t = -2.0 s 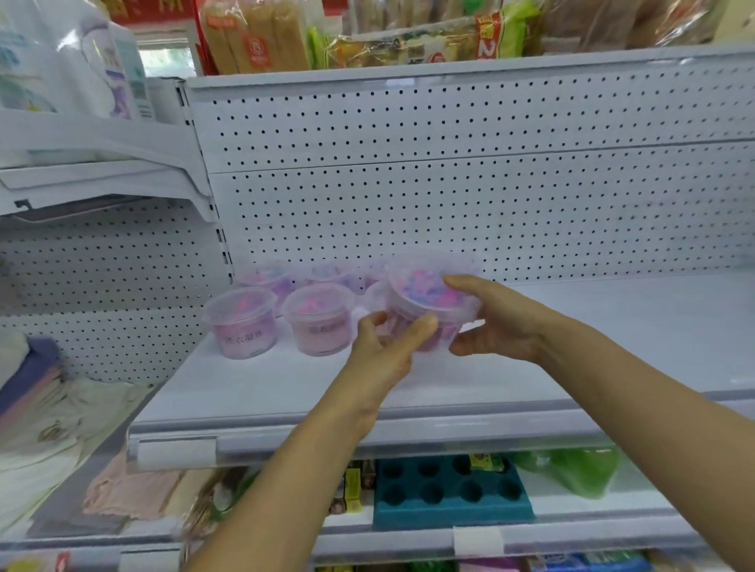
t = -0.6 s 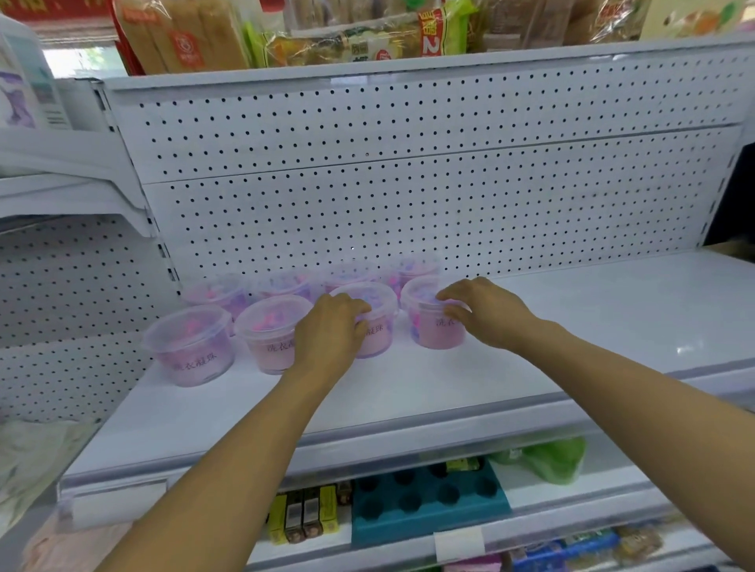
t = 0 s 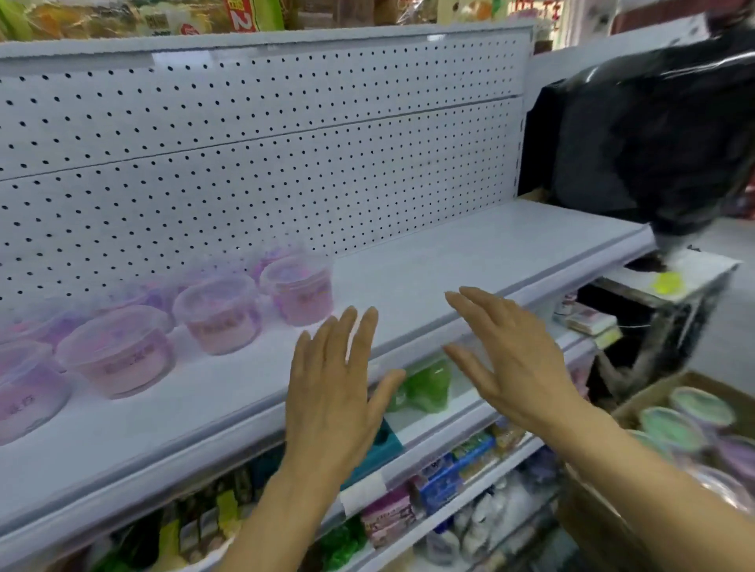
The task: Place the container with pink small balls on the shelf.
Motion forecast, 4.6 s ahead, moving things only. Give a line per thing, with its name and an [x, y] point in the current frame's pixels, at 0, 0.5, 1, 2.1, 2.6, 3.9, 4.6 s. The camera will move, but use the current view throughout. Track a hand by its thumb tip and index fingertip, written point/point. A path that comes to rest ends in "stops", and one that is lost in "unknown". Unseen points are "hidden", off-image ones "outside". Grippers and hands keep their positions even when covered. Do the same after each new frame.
clear tub of pink balls: hidden hidden outside [730, 500] outside [420, 505] outside
clear tub of pink balls: hidden hidden outside outside outside [522, 421] [87, 438]
left hand: [395, 364]/[367, 312] [727, 435]/[671, 385] outside/[753, 442] [732, 479]/[738, 475] outside/[747, 432] [363, 492]/[361, 504] outside
right hand: [448, 342]/[451, 297] outside outside outside outside [562, 376]/[576, 387] [130, 387]/[132, 391]

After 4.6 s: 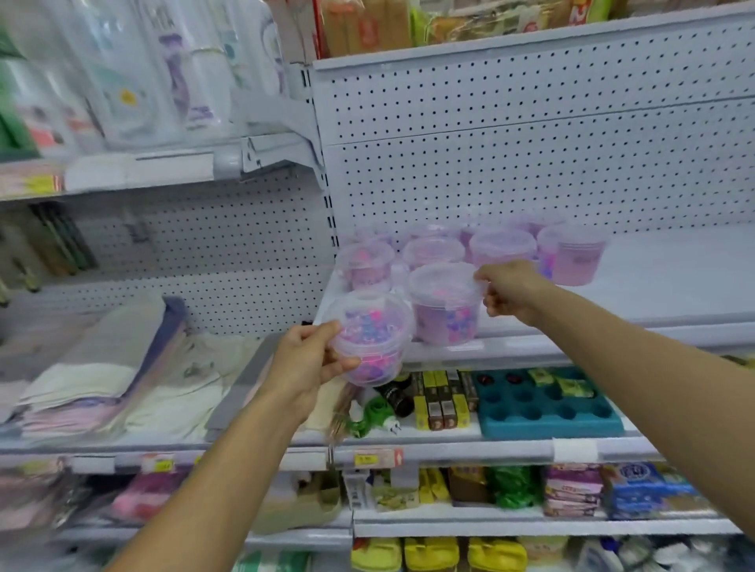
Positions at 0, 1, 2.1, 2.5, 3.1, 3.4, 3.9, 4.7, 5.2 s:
clear tub of pink balls: [370, 336] [351, 305] [302, 313] [315, 308] [454, 284] [449, 289] [440, 289] [538, 302] hidden
clear tub of pink balls: [446, 303] [424, 299] [374, 300] [373, 297] [377, 304] [375, 297] [375, 297] hidden hidden
left hand: [340, 324]/[336, 333] [324, 295]/[318, 302] [272, 309]/[276, 318] [280, 302]/[282, 309] [379, 262]/[380, 258] [384, 298]/[380, 280] [376, 295]/[375, 278] outside outside
right hand: [477, 280]/[480, 282] [436, 331]/[416, 266] [381, 295]/[374, 277] [387, 270]/[378, 261] [484, 256]/[494, 270] [481, 272]/[484, 280] [474, 271]/[479, 286] outside outside

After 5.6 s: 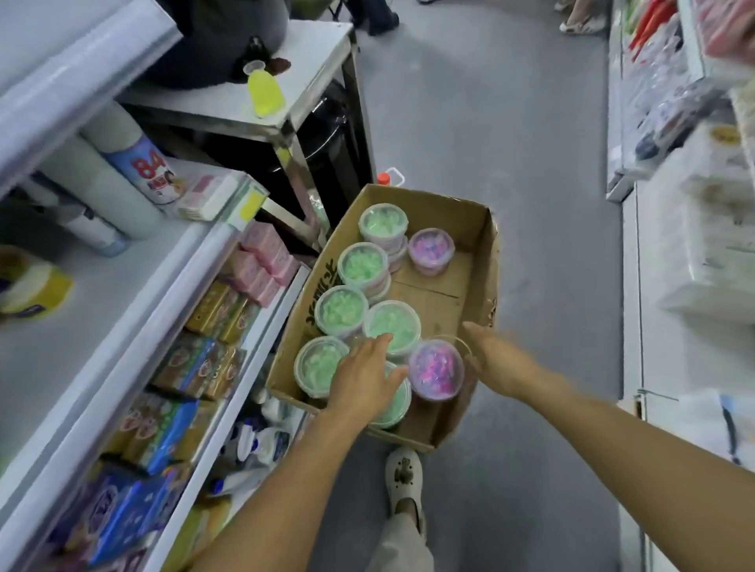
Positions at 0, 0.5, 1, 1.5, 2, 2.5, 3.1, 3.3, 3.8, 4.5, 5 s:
clear tub of pink balls: [434, 370] [436, 371] [442, 344] [386, 244] [372, 223] [344, 247] [150, 461] outside hidden hidden hidden
clear tub of pink balls: [431, 250] [431, 250] [431, 250] [431, 250] [433, 250] [417, 249] [321, 364] [137, 481] hidden hidden hidden
left hand: [406, 365]/[388, 331] [419, 332]/[413, 312] [419, 308]/[412, 300] [375, 235]/[375, 238] [360, 220]/[364, 225] [333, 247]/[339, 251] [118, 481]/[144, 453] outside unknown
right hand: [466, 355]/[466, 320] [449, 351]/[443, 343] [443, 314]/[447, 317] [442, 208]/[436, 227] [435, 258]/[442, 259] [443, 243]/[434, 242] [364, 334]/[357, 345] [160, 438]/[161, 455] unknown

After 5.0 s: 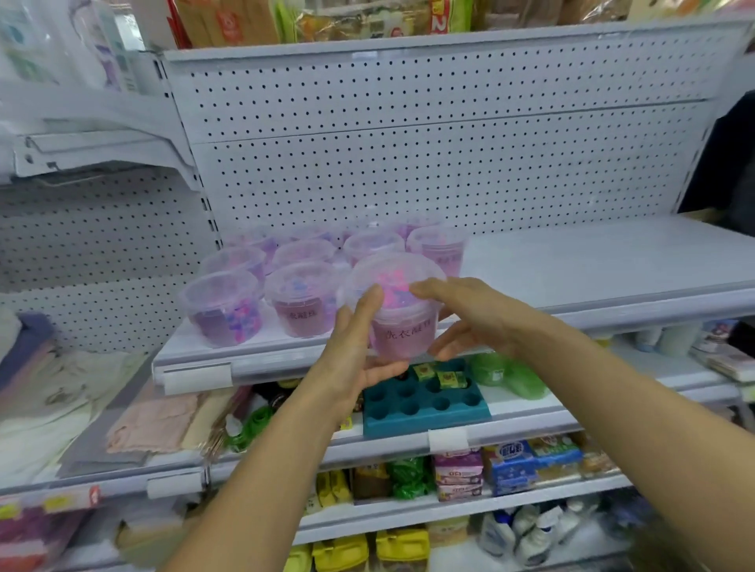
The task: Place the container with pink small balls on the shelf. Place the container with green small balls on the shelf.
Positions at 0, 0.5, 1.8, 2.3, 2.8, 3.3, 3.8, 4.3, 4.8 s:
clear tub of pink balls: [396, 304] [466, 281] stops
clear tub of green balls: [719, 553] [719, 553] [719, 553] [719, 553] [719, 553] [720, 555] [714, 480] [689, 353] [589, 243]
clear tub of green balls: outside outside outside outside outside outside outside outside [628, 256]
left hand: [384, 286]/[375, 287] [395, 291]/[389, 268] [565, 348]/[533, 300] outside [745, 551]/[701, 517] [703, 526]/[688, 520] [690, 451]/[689, 455] [659, 325]/[663, 332] [565, 212]/[560, 219]
right hand: [411, 284]/[412, 301] [485, 252]/[493, 277] [617, 350]/[631, 314] outside outside outside outside outside [661, 242]/[656, 249]

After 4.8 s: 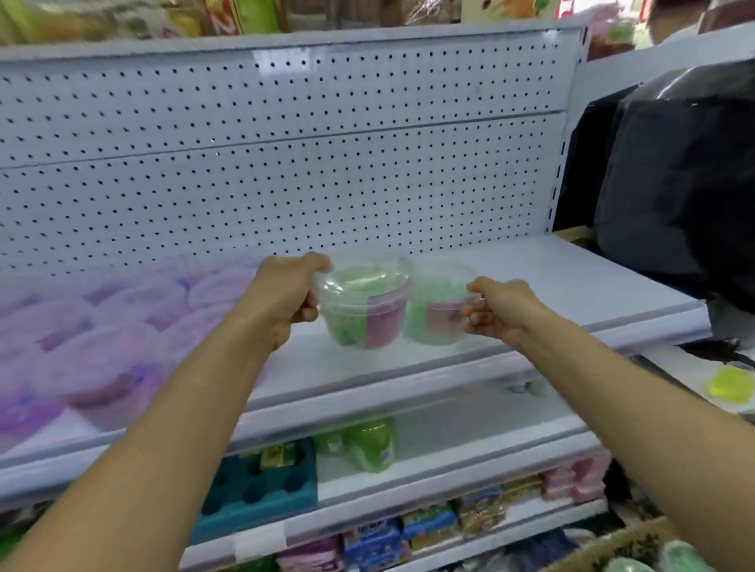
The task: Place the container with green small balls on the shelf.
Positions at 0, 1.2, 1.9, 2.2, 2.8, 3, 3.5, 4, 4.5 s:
clear tub of green balls: [365, 301] [224, 244] [394, 256] [395, 261] [384, 256] stops
clear tub of green balls: [440, 304] [321, 266] [324, 265] [328, 268] stops
left hand: [330, 264]/[331, 270] [186, 218]/[184, 227] [329, 240]/[327, 230] [329, 257]/[327, 241] [342, 252]/[323, 241] [358, 259]/[335, 236] [472, 420]/[449, 363] outside outside
right hand: [468, 288]/[469, 295] [315, 245]/[318, 250] [420, 230]/[414, 238] [418, 241]/[416, 233] [404, 231]/[411, 228] [413, 245]/[418, 222] [527, 383]/[531, 347] outside outside

